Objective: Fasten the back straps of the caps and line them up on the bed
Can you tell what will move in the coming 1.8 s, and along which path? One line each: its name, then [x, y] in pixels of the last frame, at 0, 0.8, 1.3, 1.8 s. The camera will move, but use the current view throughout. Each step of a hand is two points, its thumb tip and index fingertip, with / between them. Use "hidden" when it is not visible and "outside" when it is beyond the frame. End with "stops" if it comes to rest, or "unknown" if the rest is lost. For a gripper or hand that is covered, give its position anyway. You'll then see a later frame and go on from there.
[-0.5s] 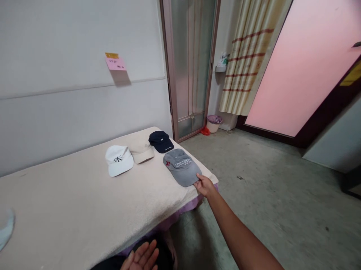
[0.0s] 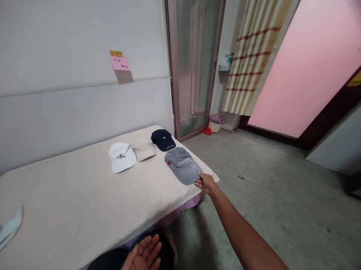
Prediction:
pale blue cap: [10, 227] [10, 227] [10, 227] outside
right hand: [197, 173]/[198, 174] [174, 197]/[174, 201] [141, 206]/[141, 203] [141, 207]/[141, 203]

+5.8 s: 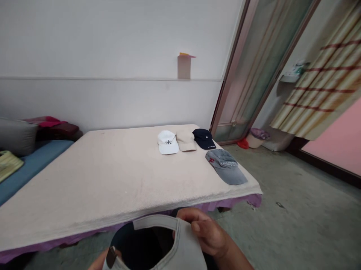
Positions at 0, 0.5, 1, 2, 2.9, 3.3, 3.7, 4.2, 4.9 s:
pale blue cap: [161, 248] [144, 250] outside outside outside outside outside outside outside
right hand: [194, 225]/[178, 228] [166, 227]/[159, 225] [199, 227]/[198, 220] [214, 221]/[211, 220] [209, 229]/[202, 233] [207, 269]/[202, 269] [198, 238]/[195, 243] [200, 232]/[200, 237] [198, 234]/[198, 242]

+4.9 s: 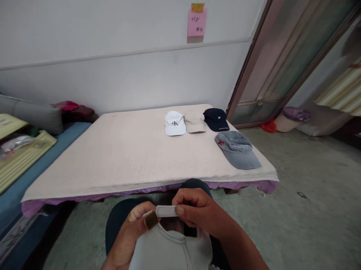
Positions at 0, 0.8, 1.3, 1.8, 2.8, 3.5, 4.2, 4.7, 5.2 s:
left hand: [156, 213]/[154, 218] [159, 213]/[158, 221] [159, 213]/[158, 216] [160, 214]/[160, 217] [161, 212]/[163, 219] [163, 216]/[165, 224] [164, 218]/[162, 227] [164, 217]/[162, 226] [165, 212]/[161, 224]
right hand: [176, 207]/[178, 214] [173, 210]/[174, 216] [173, 210]/[175, 216] [172, 218]/[170, 223] [171, 216]/[169, 223] [173, 227]/[179, 234] [179, 234]/[182, 238] [175, 227]/[180, 231] [170, 225]/[174, 228]

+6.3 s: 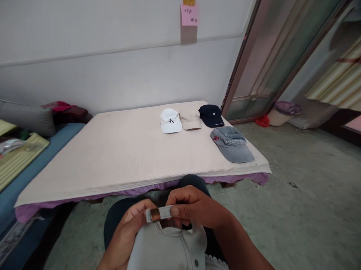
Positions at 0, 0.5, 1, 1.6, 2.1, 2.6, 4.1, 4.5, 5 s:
pale blue cap: [168, 246] [168, 246] [171, 247] [170, 244] [172, 243] [175, 245] [172, 206] [182, 200] [179, 182]
left hand: [152, 208]/[153, 216] [160, 211]/[153, 221] [160, 217]/[157, 217] [154, 215]/[152, 213] [156, 214]/[154, 216] [163, 225]/[163, 216] [151, 180]/[158, 179] [160, 187]/[167, 184] [161, 160]/[168, 158]
right hand: [170, 211]/[170, 218] [167, 212]/[167, 218] [165, 212]/[166, 216] [169, 207]/[172, 210] [169, 207]/[171, 210] [163, 216]/[169, 214] [200, 174]/[197, 178] [205, 161]/[202, 167] [215, 205]/[205, 190]

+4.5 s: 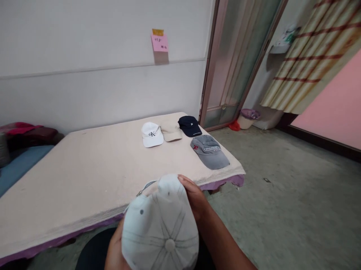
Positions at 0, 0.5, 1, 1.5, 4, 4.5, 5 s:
pale blue cap: [160, 225] [157, 204] [176, 158] [180, 156] [178, 160] stops
left hand: [136, 214]/[144, 209] [136, 183]/[144, 180] [152, 158]/[155, 161] [155, 168]/[155, 170] [157, 172]/[157, 173] [157, 173]/[157, 174] [151, 182]/[152, 184]
right hand: [180, 177]/[178, 183] [194, 223]/[185, 207] [189, 161]/[188, 158] [191, 156]/[190, 154] unknown

